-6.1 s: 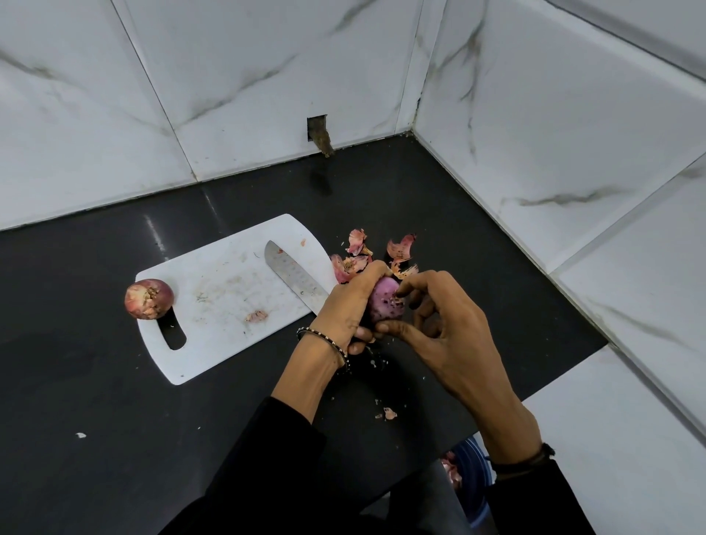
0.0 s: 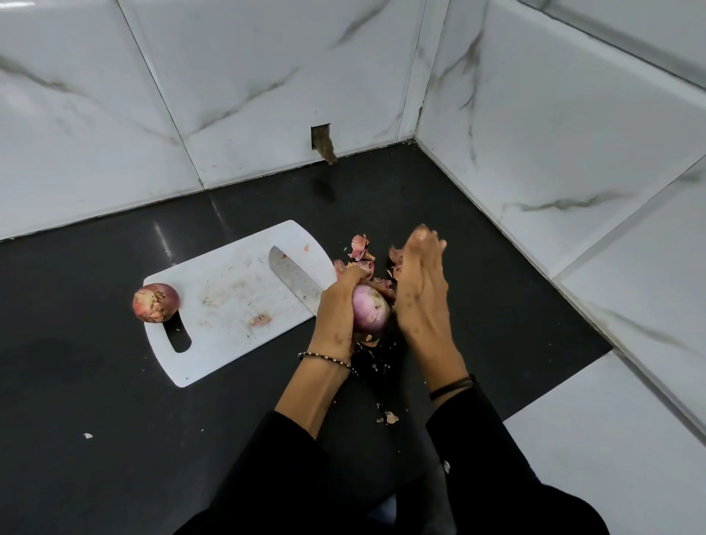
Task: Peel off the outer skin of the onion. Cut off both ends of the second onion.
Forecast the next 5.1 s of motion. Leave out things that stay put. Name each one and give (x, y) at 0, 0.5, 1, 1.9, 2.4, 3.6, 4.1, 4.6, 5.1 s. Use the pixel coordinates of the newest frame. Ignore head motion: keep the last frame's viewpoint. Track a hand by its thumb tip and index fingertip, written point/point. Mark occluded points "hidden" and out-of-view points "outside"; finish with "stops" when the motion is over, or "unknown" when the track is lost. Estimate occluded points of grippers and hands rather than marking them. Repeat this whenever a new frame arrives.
peeled pink onion: (370, 308) (360, 298) (363, 297) (349, 294) (373, 290) (308, 308) (260, 307) (220, 306) (158, 300)
red onion with dry skin: (156, 302) (156, 302) (156, 302) (156, 302) (156, 302) (156, 302) (156, 302) (149, 291) (62, 288)
left hand: (369, 266)/(390, 289) (364, 261)/(382, 279) (367, 261)/(380, 272) (349, 255)/(372, 272) (370, 248)/(392, 281) (294, 289)/(300, 304) (187, 332)/(147, 327) (181, 297)/(143, 278) (108, 266)/(94, 284)

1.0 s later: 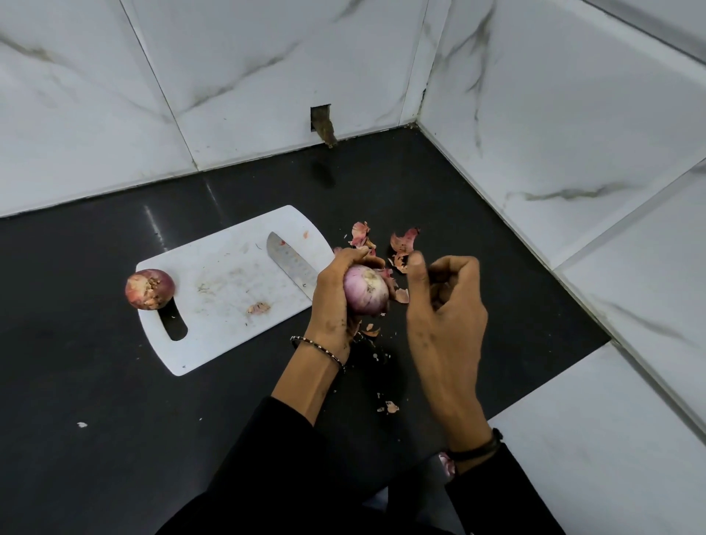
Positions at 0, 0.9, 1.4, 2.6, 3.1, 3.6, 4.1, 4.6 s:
peeled pink onion: (366, 289) (352, 285) (377, 281) (309, 299) (259, 298) (218, 297) (153, 290) (154, 291)
red onion with dry skin: (149, 289) (149, 289) (149, 289) (149, 289) (149, 289) (142, 280) (49, 277) (174, 252)
left hand: (371, 251)/(384, 263) (352, 245)/(376, 263) (375, 238)/(395, 272) (296, 281)/(301, 295) (182, 323)/(140, 317) (175, 286)/(135, 266) (97, 253)/(82, 272) (214, 246)/(185, 250)
right hand: (411, 256)/(419, 266) (355, 322)/(376, 298) (418, 282)/(401, 278) (307, 334)/(300, 277) (255, 329)/(257, 277) (215, 327)/(219, 277) (142, 319)/(156, 274) (237, 292)/(246, 275)

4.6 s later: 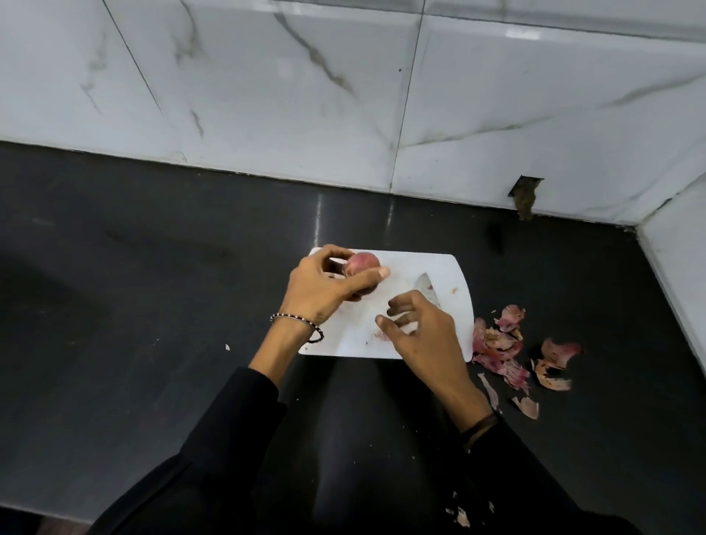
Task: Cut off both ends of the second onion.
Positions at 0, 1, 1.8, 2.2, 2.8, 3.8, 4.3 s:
red onion with dry skin: (362, 269) (437, 347) (448, 332) (450, 328) (458, 326) (460, 323) (463, 318)
kitchen knife: (428, 292) (496, 345) (479, 347) (480, 343) (471, 325) (471, 318) (469, 308)
left hand: (385, 273)/(359, 261) (434, 365)/(427, 319) (446, 348)/(437, 304) (447, 344)/(437, 304) (442, 333)/(444, 330) (443, 329)/(448, 324) (443, 325)/(447, 320)
right hand: (377, 315)/(390, 304) (496, 372)/(489, 386) (477, 373)/(469, 383) (480, 367)/(470, 384) (468, 365)/(466, 374) (468, 359)/(465, 359) (469, 350)/(464, 349)

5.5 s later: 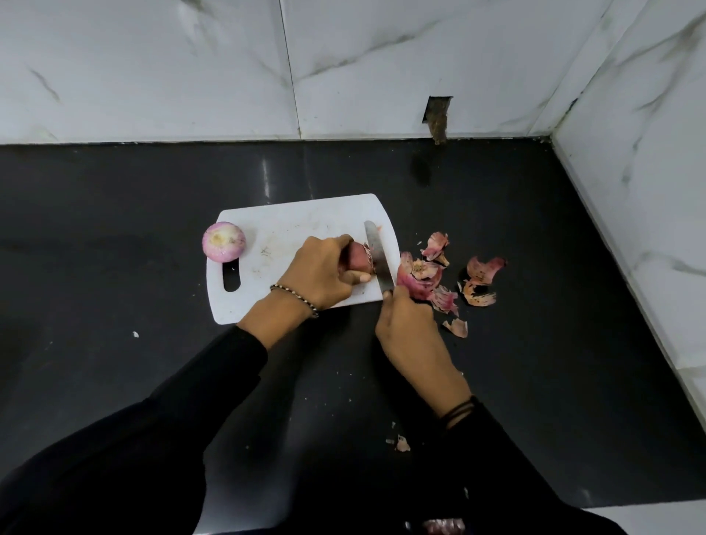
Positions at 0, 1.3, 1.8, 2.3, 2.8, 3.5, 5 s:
red onion with dry skin: (357, 258) (359, 257) (363, 262) (365, 262) (372, 266) (365, 265) (316, 284)
kitchen knife: (379, 259) (380, 257) (378, 253) (375, 252) (374, 247) (376, 266) (397, 264)
left hand: (365, 274)/(350, 261) (362, 274)/(360, 266) (360, 273)/(358, 263) (366, 274)/(359, 259) (367, 272)/(363, 251) (373, 276)/(359, 250) (336, 303)/(313, 264)
right hand: (386, 298)/(389, 304) (385, 290)/(387, 307) (383, 297)/(384, 300) (385, 298)/(384, 291) (383, 296)/(383, 284) (391, 318)/(389, 298) (409, 307)/(412, 303)

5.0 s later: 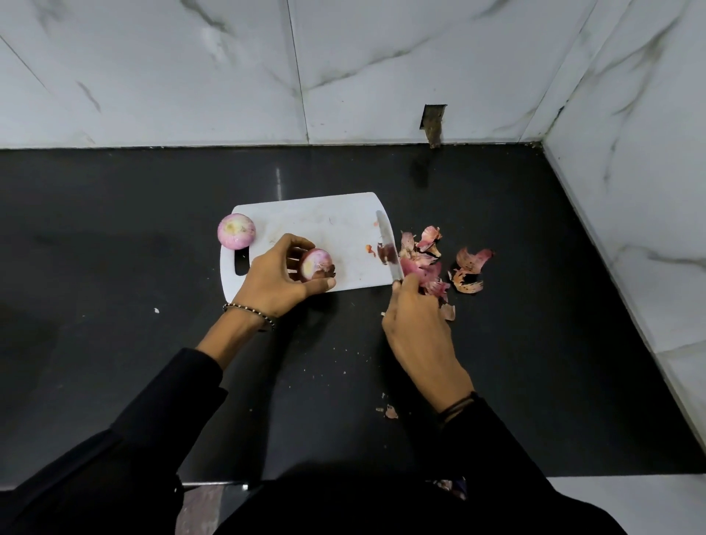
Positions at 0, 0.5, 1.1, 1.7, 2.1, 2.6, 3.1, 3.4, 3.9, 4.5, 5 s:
red onion with dry skin: (317, 265) (319, 267) (324, 274) (355, 263) (357, 261) (362, 260) (364, 259) (364, 259) (365, 254) (362, 255) (359, 252)
kitchen knife: (389, 248) (389, 250) (414, 259) (394, 259) (381, 257) (382, 254) (382, 252) (380, 246) (379, 241) (378, 248) (378, 248)
onion end piece: (385, 254) (421, 264) stops
left hand: (334, 282)/(314, 248) (336, 283)/(322, 252) (339, 291)/(323, 258) (359, 284)/(354, 245) (366, 281)/(359, 242) (366, 275)/(362, 250) (360, 273)/(363, 252) (362, 270)/(366, 238) (370, 266)/(364, 250) (371, 267)/(366, 248) (366, 263)/(362, 246)
right hand: (399, 286)/(403, 284) (395, 281)/(396, 278) (417, 290)/(417, 296) (399, 283)/(399, 303) (386, 285)/(387, 300) (386, 286)/(390, 296) (384, 276)/(387, 292) (385, 280)/(386, 281) (382, 277)/(385, 278) (382, 290)/(386, 287) (379, 288)/(383, 288)

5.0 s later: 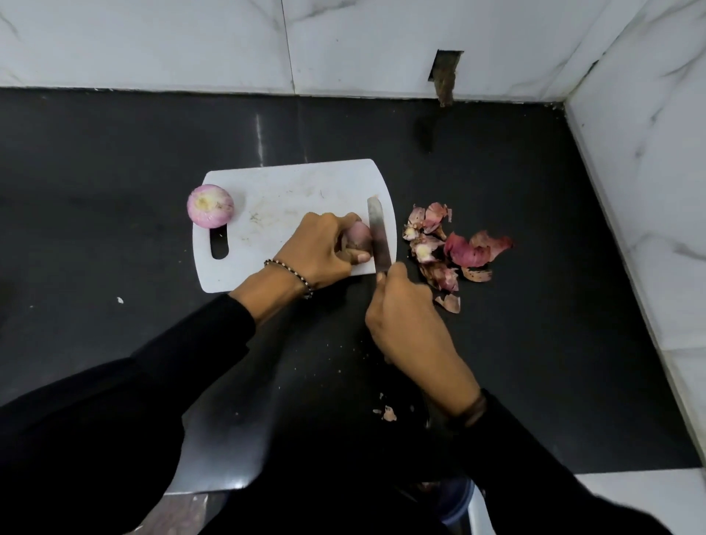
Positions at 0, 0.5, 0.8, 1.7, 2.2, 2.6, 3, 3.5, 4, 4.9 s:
red onion with dry skin: (356, 237) (364, 239) (365, 239) (357, 238) (351, 247) (341, 246) (347, 244) (352, 244) (363, 241) (316, 256)
left hand: (364, 251)/(360, 230) (376, 259)/(364, 229) (374, 255)/(364, 228) (371, 258)/(361, 233) (352, 268)/(353, 224) (339, 268)/(343, 223) (357, 270)/(343, 219) (352, 263)/(353, 217) (367, 256)/(363, 227) (329, 280)/(316, 233)
right hand: (381, 285)/(384, 282) (380, 284)/(381, 270) (382, 286)/(382, 275) (383, 282)/(388, 254) (390, 264)/(391, 279) (384, 272)/(386, 292) (372, 276)/(375, 294) (374, 283)/(381, 275) (382, 289)/(390, 254) (382, 290)/(387, 282)

